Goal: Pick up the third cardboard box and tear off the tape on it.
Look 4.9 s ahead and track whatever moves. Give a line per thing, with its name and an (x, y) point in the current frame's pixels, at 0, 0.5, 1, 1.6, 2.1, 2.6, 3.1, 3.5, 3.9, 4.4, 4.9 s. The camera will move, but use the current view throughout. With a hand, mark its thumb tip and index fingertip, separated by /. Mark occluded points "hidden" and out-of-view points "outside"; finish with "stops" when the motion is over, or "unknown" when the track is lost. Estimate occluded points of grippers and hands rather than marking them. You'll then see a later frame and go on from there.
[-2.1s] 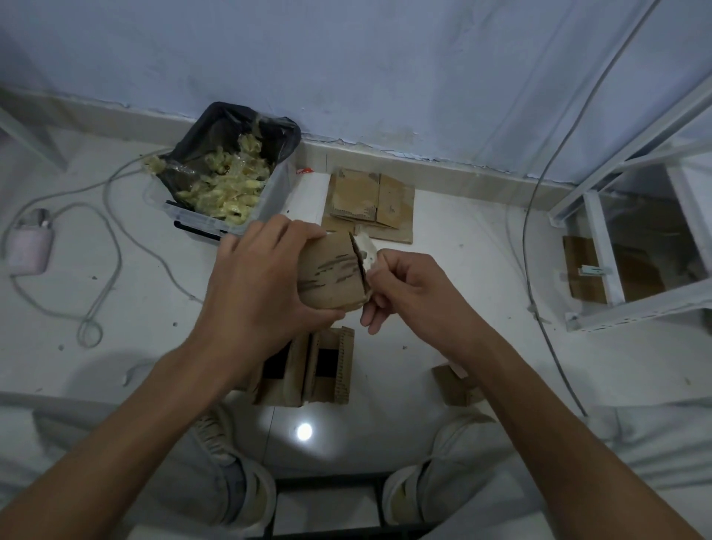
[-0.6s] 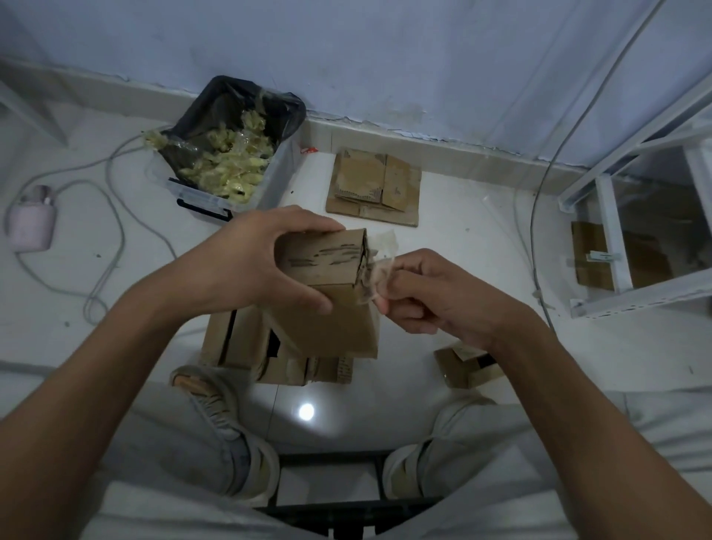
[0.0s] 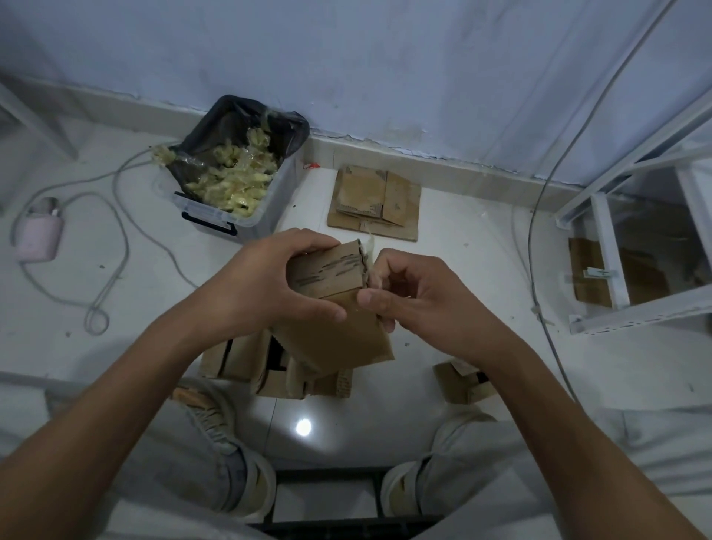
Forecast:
small cardboard box with torn seam: (330, 305) (335, 304) (346, 278) (345, 279) (328, 263) (334, 262) (342, 270) (343, 263) (343, 292) (340, 282) (331, 270)
strip of clear yellowish packing tape: (368, 258) (374, 275) (385, 259) (394, 277) (377, 270) (377, 262) (384, 264) (379, 253) (363, 285) (368, 271) (367, 255)
left hand: (346, 319)/(345, 241) (346, 341)/(346, 256) (358, 326)/(335, 243) (358, 328)/(339, 244) (342, 312)/(324, 225) (342, 315)/(330, 221) (350, 314)/(338, 227) (354, 311)/(329, 225) (372, 331)/(348, 238) (376, 317)/(349, 234) (367, 306)/(334, 223)
right hand: (362, 294)/(382, 302) (360, 289)/(378, 303) (399, 252)/(388, 265) (410, 260)/(379, 262) (369, 285)/(368, 256) (391, 252)/(381, 265) (393, 258)/(401, 266) (382, 252)/(379, 246) (367, 283)/(370, 283) (381, 268)/(391, 271) (377, 256)/(376, 249)

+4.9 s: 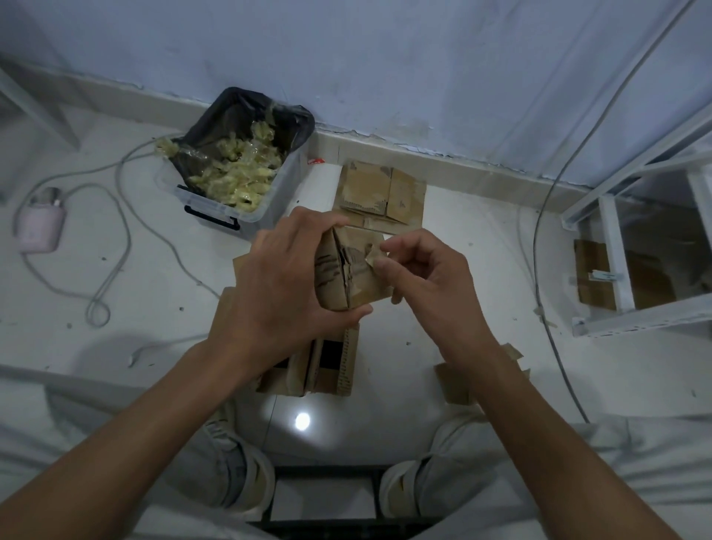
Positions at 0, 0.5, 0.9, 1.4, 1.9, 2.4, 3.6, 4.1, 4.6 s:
small cardboard box with torn seam: (336, 271) (345, 278) (339, 269) (346, 272) (341, 275) (362, 274) (373, 383) (329, 345) (317, 347)
strip of clear yellowish packing tape: (373, 255) (389, 260) (378, 258) (402, 245) (384, 260) (410, 231) (360, 278) (364, 270) (365, 266)
left hand: (372, 308)/(340, 222) (377, 314)/(350, 228) (370, 310)/(342, 222) (375, 310)/(347, 225) (371, 315)/(341, 226) (387, 311)/(349, 240) (345, 250)/(339, 289) (349, 268)/(349, 274) (353, 273)/(351, 276)
right hand: (383, 257)/(382, 250) (399, 259)/(407, 264) (383, 259)/(382, 261) (414, 248)/(416, 249) (386, 261)/(387, 265) (411, 235)/(415, 235) (382, 273)/(380, 276) (368, 279)/(374, 282) (380, 268)/(380, 279)

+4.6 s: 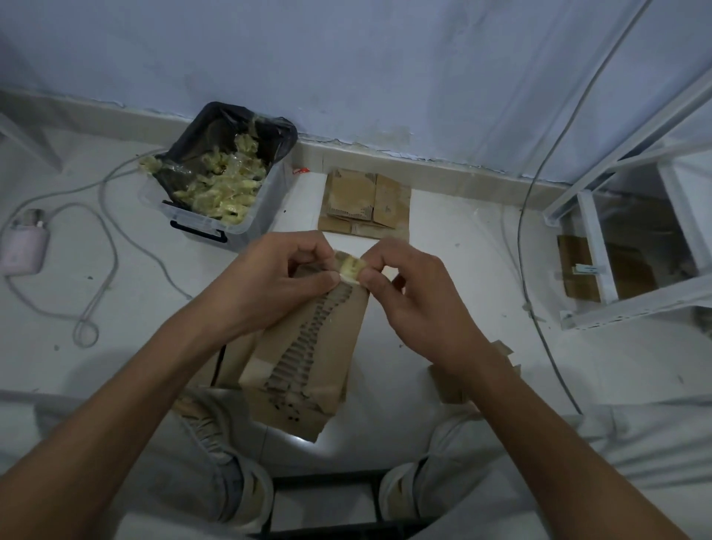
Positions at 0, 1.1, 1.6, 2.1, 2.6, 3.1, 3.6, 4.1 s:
small cardboard box with torn seam: (306, 351) (286, 389) (260, 434) (364, 360) (364, 374) (335, 356) (337, 355) (339, 347)
strip of clear yellowish packing tape: (350, 269) (342, 306) (348, 335) (365, 292) (358, 287) (354, 290) (364, 288) (378, 275)
left hand: (339, 276)/(336, 279) (333, 312)/(325, 311) (337, 346)/(336, 341) (350, 278)/(352, 290) (354, 291)/(359, 294) (354, 285)/(356, 290) (383, 306)/(376, 293) (377, 306)/(352, 284)
right hand: (365, 270)/(366, 281) (343, 321)/(360, 329) (362, 352)/(372, 366) (372, 291)/(376, 299) (366, 276)/(348, 265) (364, 283)/(351, 278) (377, 284)/(375, 289) (377, 279)/(384, 280)

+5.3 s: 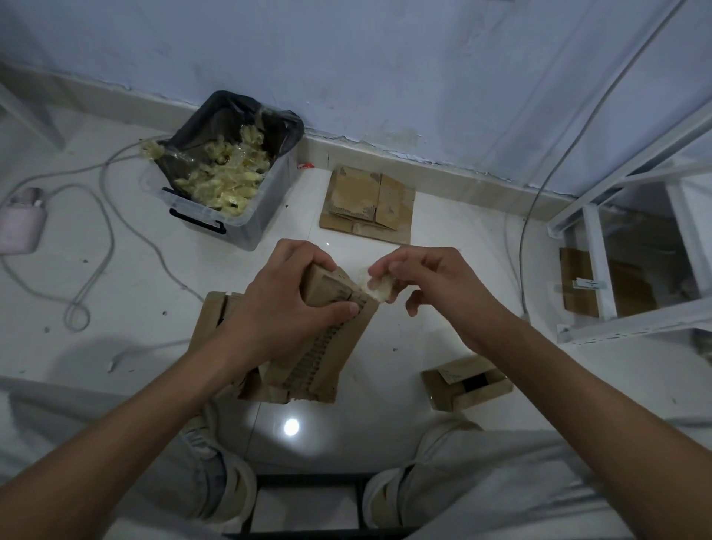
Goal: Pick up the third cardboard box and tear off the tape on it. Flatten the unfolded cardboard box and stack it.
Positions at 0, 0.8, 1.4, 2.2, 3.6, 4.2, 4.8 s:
small cardboard box with torn seam: (320, 336) (325, 304) (325, 286) (326, 306) (211, 264) (148, 258) (185, 254)
strip of clear yellowish packing tape: (379, 286) (356, 282) (358, 283) (395, 267) (220, 258) hidden hidden
left hand: (354, 307)/(333, 266) (355, 310)/(338, 263) (354, 311)/(331, 257) (346, 281)/(322, 240) (218, 232)/(186, 213) (137, 217)/(110, 218) (179, 213)/(158, 214)
right hand: (397, 267)/(374, 271) (368, 288)/(360, 276) (370, 281)/(360, 281) (399, 263)/(438, 267) (227, 256)/(217, 267) (235, 190)/(236, 193) (256, 199)/(243, 202)

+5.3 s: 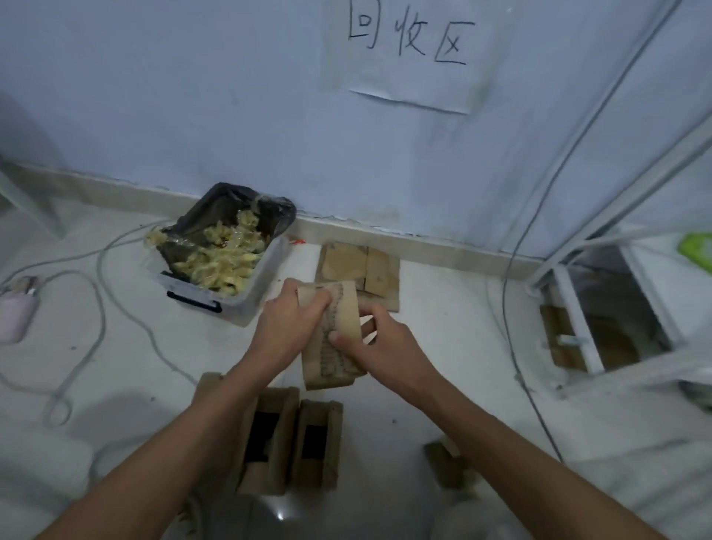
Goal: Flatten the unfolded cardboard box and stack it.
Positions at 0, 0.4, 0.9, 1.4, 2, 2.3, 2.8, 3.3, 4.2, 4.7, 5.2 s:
small cardboard box with torn seam: (332, 334) (382, 375) (351, 365) (335, 349) (342, 389) (353, 342) (349, 334) (346, 336) (353, 329) (350, 340) (341, 318)
left hand: (328, 284)/(312, 290) (376, 343)/(352, 320) (310, 318)/(330, 299) (305, 314)/(309, 295) (343, 343)/(336, 311) (328, 343)/(296, 334) (283, 329)/(295, 342) (322, 355)/(305, 296) (322, 369)/(313, 300) (316, 386)/(318, 316) (314, 326)/(321, 320)
right hand: (330, 331)/(350, 311) (374, 364)/(386, 345) (357, 349)/(366, 324) (377, 331)/(361, 325) (356, 349)/(356, 330) (390, 323)/(388, 340) (404, 310)/(382, 327) (367, 352)/(390, 273) (352, 342)/(369, 307) (372, 309)/(364, 315) (391, 285)/(391, 274)

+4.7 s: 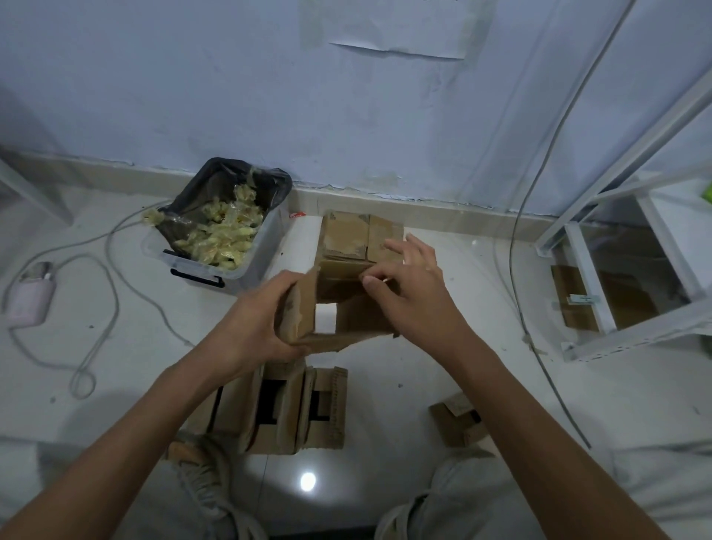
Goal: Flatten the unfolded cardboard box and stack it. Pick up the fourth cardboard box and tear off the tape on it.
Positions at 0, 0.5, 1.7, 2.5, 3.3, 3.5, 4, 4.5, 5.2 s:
small cardboard box with torn seam: (337, 305) (330, 289) (366, 221) (365, 233) (359, 234) stops
small brown cardboard box: (323, 407) (323, 407) (323, 407) (323, 407) (323, 407) (323, 407) (348, 390) (325, 321) (328, 298)
left hand: (314, 353)/(313, 285) (311, 294)/(319, 288) (345, 225)/(340, 203) (355, 247)/(349, 220) (287, 349)/(272, 325) (288, 363)/(277, 339) (312, 344)/(310, 339) (349, 310)/(306, 277) (339, 361)/(316, 263)
right hand: (368, 276)/(360, 283) (388, 251)/(391, 241) (380, 236)/(388, 219) (379, 252)/(380, 227) (302, 367)/(330, 355) (316, 357)/(338, 349) (370, 358)/(373, 382) (341, 356)/(328, 323) (355, 303)/(371, 306)

